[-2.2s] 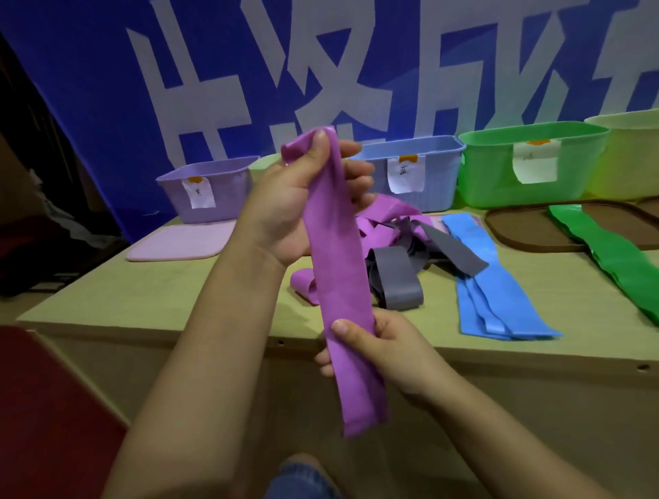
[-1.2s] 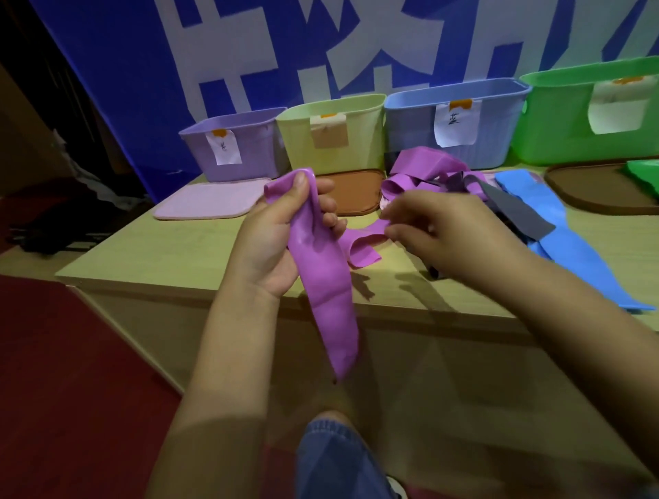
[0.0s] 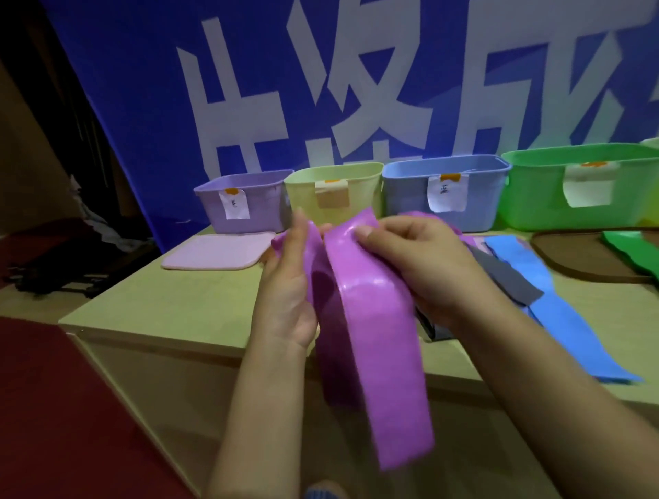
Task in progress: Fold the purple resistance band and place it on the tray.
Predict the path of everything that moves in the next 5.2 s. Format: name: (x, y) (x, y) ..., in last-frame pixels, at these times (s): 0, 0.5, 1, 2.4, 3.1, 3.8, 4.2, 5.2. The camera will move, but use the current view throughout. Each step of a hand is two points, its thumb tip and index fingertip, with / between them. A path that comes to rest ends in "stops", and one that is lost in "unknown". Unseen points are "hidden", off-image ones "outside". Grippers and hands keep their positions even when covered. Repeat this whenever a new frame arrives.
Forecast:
purple resistance band: (329, 319) (367, 360) (384, 360) (439, 360) (428, 347) (413, 348) (374, 349) (346, 325)
purple resistance band: (385, 334) (414, 343) (427, 343) (446, 358) hidden hidden hidden hidden
left hand: (314, 203)/(332, 222) (407, 288)/(399, 268) (374, 259)/(397, 257) (422, 244)/(475, 241) (428, 246)/(464, 229) (404, 217)/(441, 220) (352, 200)/(386, 208) (312, 181)/(342, 186)
right hand: (351, 232)/(352, 254) (417, 254)/(408, 271) (434, 284)/(421, 281) (443, 276)/(442, 284) (432, 271)/(440, 261) (396, 325)/(413, 353) (372, 411)/(369, 406) (392, 401)/(388, 403)

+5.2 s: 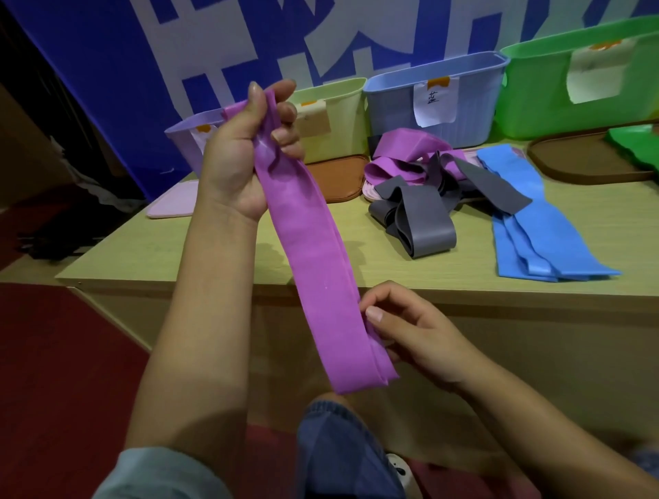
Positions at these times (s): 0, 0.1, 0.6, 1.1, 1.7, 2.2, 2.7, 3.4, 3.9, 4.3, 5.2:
purple resistance band: (314, 247) (313, 241) (312, 240) (298, 235) (298, 251) (305, 264) (326, 262) (335, 259) (335, 268) (356, 293) (362, 323)
purple resistance band: (412, 143) (412, 143) (412, 143) (412, 143) (412, 143) (412, 143) (412, 143) (394, 109) (384, 111) (395, 238) (448, 220)
left hand: (263, 92)/(296, 93) (264, 91)/(297, 92) (259, 88)/(295, 88) (241, 89)/(278, 88) (245, 101)/(280, 104) (273, 138)/(301, 142) (296, 149)/(324, 148) (301, 151)/(326, 151) (282, 156)/(314, 156) (345, 147)/(371, 158) (423, 245)/(415, 235)
right hand: (365, 315)/(362, 317) (355, 321)/(356, 312) (363, 315)/(366, 313) (350, 358)/(368, 350) (352, 361)/(356, 344) (351, 345)/(343, 320) (419, 142)/(433, 121) (380, 48)/(386, 54) outside (389, 189)/(408, 198) (487, 114)/(479, 112)

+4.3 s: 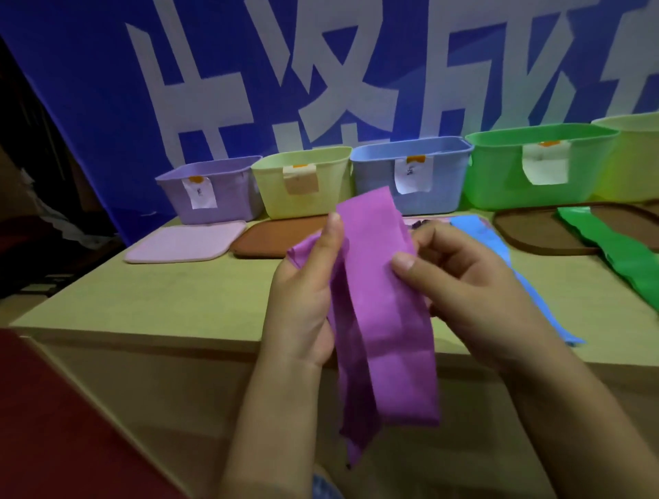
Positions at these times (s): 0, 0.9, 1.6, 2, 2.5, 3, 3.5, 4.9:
purple resistance band: (352, 360) (356, 390) (369, 401) (391, 357) (400, 350) (404, 356) (377, 332) (347, 296)
purple resistance band: (391, 309) (437, 291) (398, 374) (396, 358) (400, 354) hidden hidden hidden
left hand: (347, 223)/(367, 231) (413, 312)/(405, 302) (339, 250)/(386, 253) (354, 250)/(415, 240) (338, 250)/(420, 243) (391, 253)/(419, 237) (342, 195)/(399, 201) (330, 188)/(359, 173)
right hand: (386, 264)/(404, 274) (468, 206)/(461, 203) (375, 299)/(375, 279) (381, 291)/(413, 264) (381, 284)/(420, 252) (375, 281)/(419, 256) (364, 312)/(363, 322) (383, 339)/(392, 350)

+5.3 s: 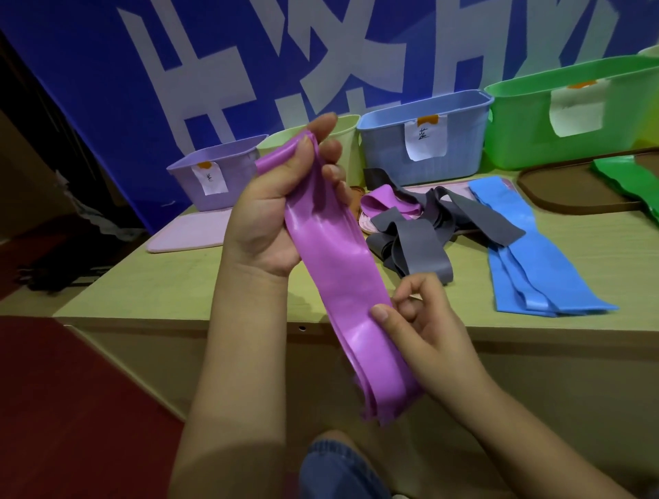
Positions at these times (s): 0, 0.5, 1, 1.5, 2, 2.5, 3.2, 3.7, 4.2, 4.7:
purple resistance band: (343, 278) (331, 283) (315, 293) (314, 297) (322, 302) (338, 348) (311, 340) (322, 337) (333, 318) (344, 322)
purple resistance band: (387, 202) (387, 202) (387, 202) (387, 202) (387, 202) (387, 202) (379, 204) (386, 146) (389, 117) (377, 213)
left hand: (317, 148)/(344, 127) (291, 154)/(308, 137) (265, 169)/(277, 155) (260, 178)/(273, 163) (280, 188)/(298, 173) (309, 245)/(321, 226) (294, 252)/(316, 243) (303, 246)/(319, 245) (275, 207)/(319, 215) (323, 187)/(329, 182)
right hand: (375, 312)/(387, 306) (349, 367)/(350, 325) (366, 399)/(354, 379) (364, 395)/(357, 392) (365, 393)/(366, 401) (412, 442)/(410, 410) (365, 199)/(367, 187) (366, 111)/(372, 110) (371, 13)/(378, 46) (329, 110)/(348, 140)

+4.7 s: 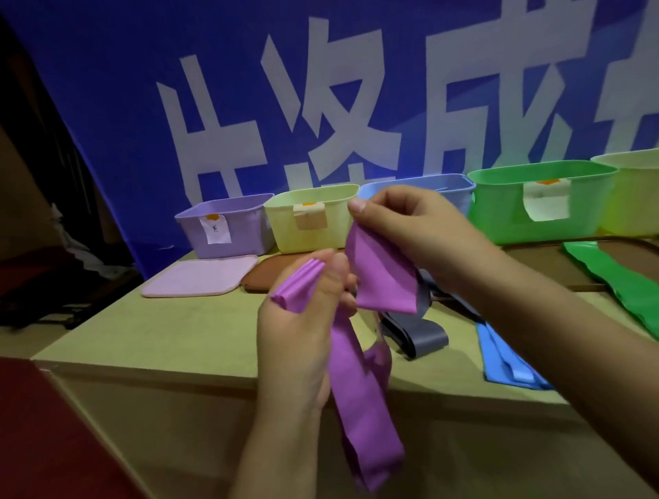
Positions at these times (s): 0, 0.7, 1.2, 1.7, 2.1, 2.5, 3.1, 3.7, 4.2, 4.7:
purple resistance band: (353, 386) (355, 394) (347, 389) (338, 385) (341, 378) (395, 411) (388, 384) (371, 381) (328, 364) (338, 370)
purple resistance band: (381, 283) (382, 302) (369, 317) (374, 292) (429, 345) (367, 391) (376, 382) (370, 378) (358, 359) (349, 365)
left hand: (343, 264)/(343, 256) (359, 285)/(345, 264) (351, 292)/(338, 268) (301, 262)/(326, 267) (309, 264)/(329, 262) (324, 271)/(356, 273) (337, 270)/(389, 275) (337, 270)/(369, 258) (296, 227)/(331, 224) (302, 245)/(330, 249)
right hand: (346, 198)/(360, 221) (366, 220)/(377, 238) (365, 345)/(356, 286) (397, 242)/(387, 236) (403, 197)/(392, 192) (347, 317)/(344, 300) (353, 313)/(379, 262) (349, 314)/(381, 254) (353, 347)/(370, 331) (354, 363)/(370, 359)

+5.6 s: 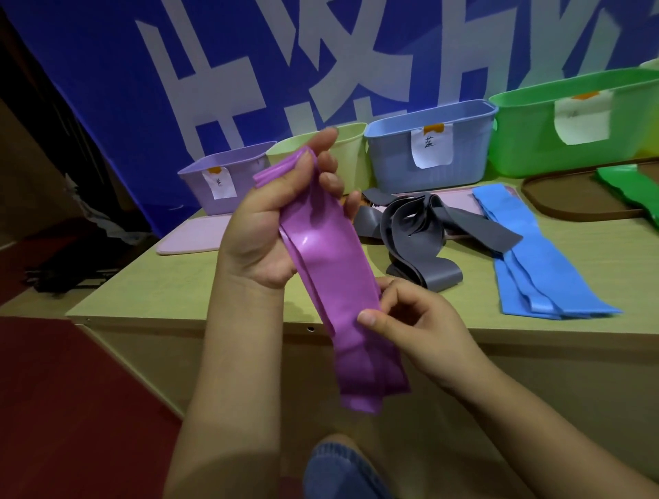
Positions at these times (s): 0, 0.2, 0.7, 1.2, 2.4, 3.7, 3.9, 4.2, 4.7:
purple resistance band: (338, 280) (343, 293) (346, 290) (335, 283) (309, 328) (200, 245) (191, 249) (201, 255) (191, 256)
left hand: (317, 161)/(346, 139) (323, 164)/(346, 141) (323, 145)/(356, 128) (299, 129)/(331, 124) (280, 181)/(306, 192) (203, 264)/(195, 254) (187, 262)/(171, 246) (193, 265)/(179, 252) (172, 249)/(170, 245)
right hand: (349, 326)/(378, 330) (354, 331)/(375, 329) (340, 362)/(318, 343) (341, 365)/(319, 356) (319, 392)/(302, 323) (205, 178)/(216, 178) (203, 201)/(213, 200) (210, 219)/(226, 219) (201, 191)/(224, 200)

